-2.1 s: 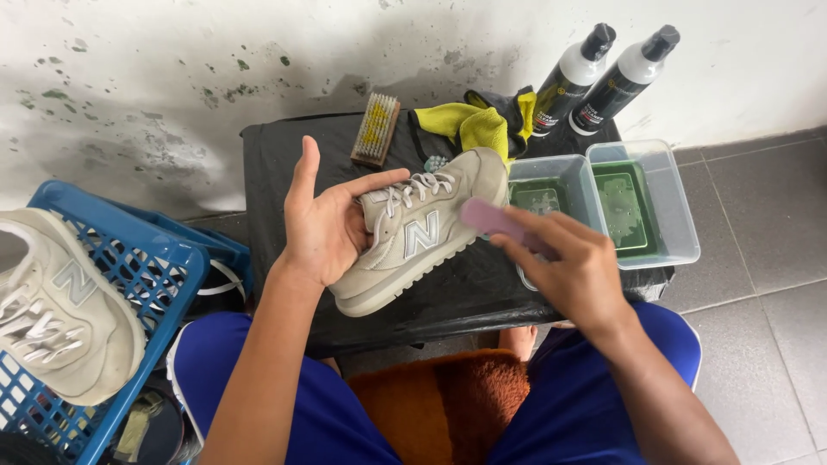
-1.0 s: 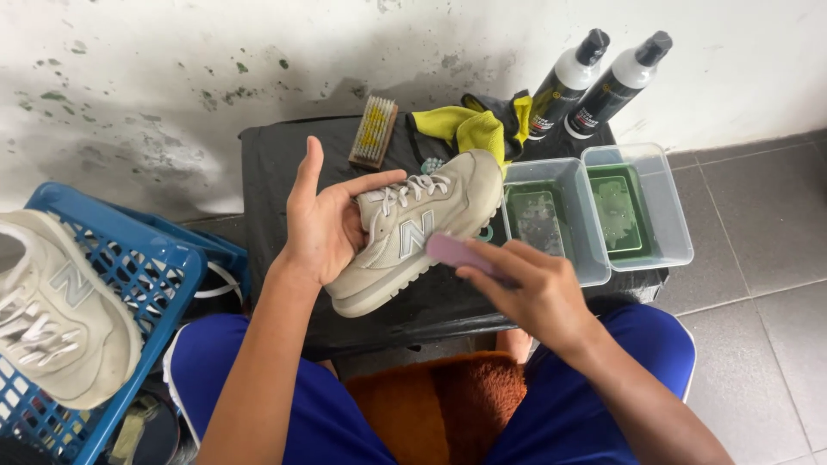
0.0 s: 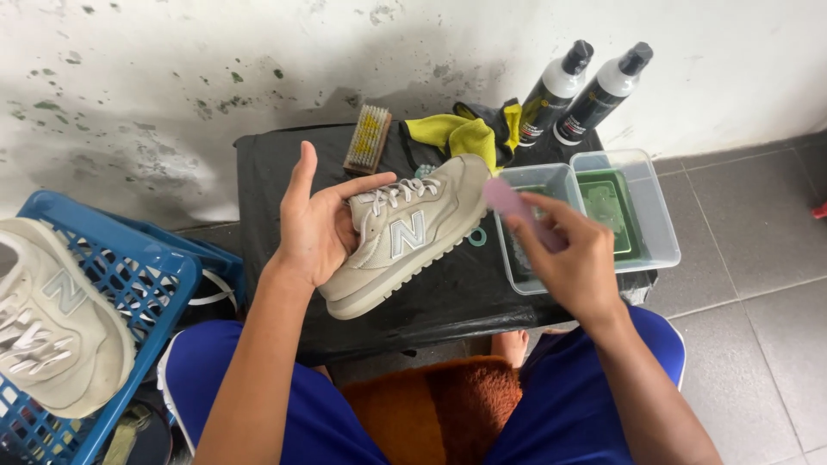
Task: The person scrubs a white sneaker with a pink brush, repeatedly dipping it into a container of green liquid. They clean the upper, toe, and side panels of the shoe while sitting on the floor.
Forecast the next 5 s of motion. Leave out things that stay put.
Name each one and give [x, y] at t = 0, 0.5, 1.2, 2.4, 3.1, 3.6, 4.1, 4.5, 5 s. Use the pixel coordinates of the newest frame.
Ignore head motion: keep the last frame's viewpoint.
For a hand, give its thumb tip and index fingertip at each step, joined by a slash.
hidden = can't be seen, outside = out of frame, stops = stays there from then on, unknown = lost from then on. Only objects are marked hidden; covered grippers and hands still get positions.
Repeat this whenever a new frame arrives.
pink scrubbing brush: [521, 213] [472, 248] [456, 258] [470, 249] [448, 266] [484, 231] [546, 209] [538, 210] [530, 214]
right hand: [513, 222]/[526, 196] [465, 261]/[475, 230] [456, 275]/[460, 243] [465, 264]/[476, 232] [450, 283]/[451, 253] [480, 243]/[491, 210] [539, 214]/[555, 199] [528, 215]/[546, 200] [521, 221]/[537, 201]

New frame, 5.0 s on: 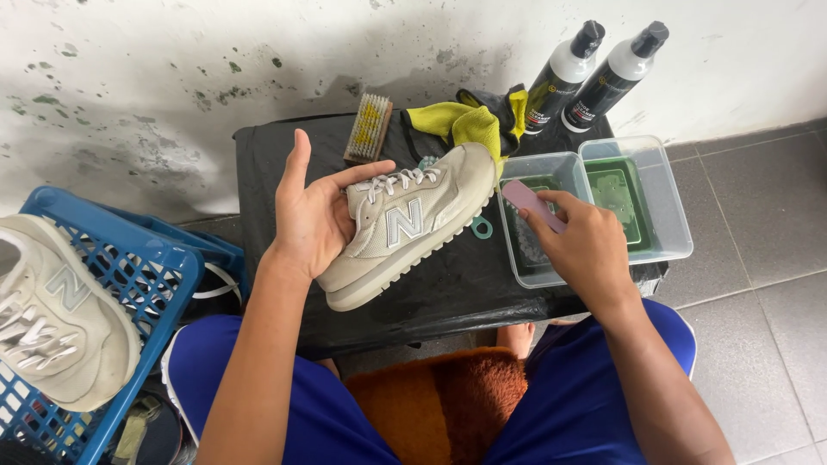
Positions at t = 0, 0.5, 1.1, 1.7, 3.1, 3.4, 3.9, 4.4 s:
pink scrubbing brush: [532, 205] [532, 207] [532, 214] [460, 235] [410, 267] [417, 256] [437, 233] [428, 245]
right hand: [523, 213]/[539, 192] [523, 213]/[540, 194] [526, 217]/[540, 200] [453, 246]/[464, 215] [411, 285]/[411, 248] [419, 273]/[421, 236] [439, 250]/[443, 217] [431, 263]/[434, 227]

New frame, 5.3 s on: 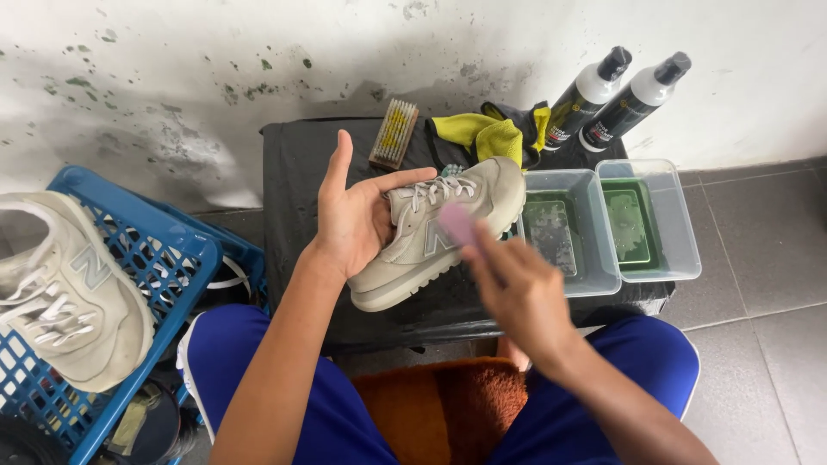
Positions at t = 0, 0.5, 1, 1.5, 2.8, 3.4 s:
pink scrubbing brush: [470, 240] [490, 232] [472, 257] [507, 227] [481, 252] [488, 242]
left hand: [336, 135]/[434, 174] [325, 136]/[428, 173] [322, 136]/[421, 173] [326, 132]/[423, 171] [312, 144]/[431, 157] [307, 145]/[429, 158]
right hand: [469, 257]/[476, 225] [490, 246]/[499, 215] [470, 275]/[476, 241] [503, 238]/[517, 207] [478, 267]/[485, 235] [486, 256]/[496, 223]

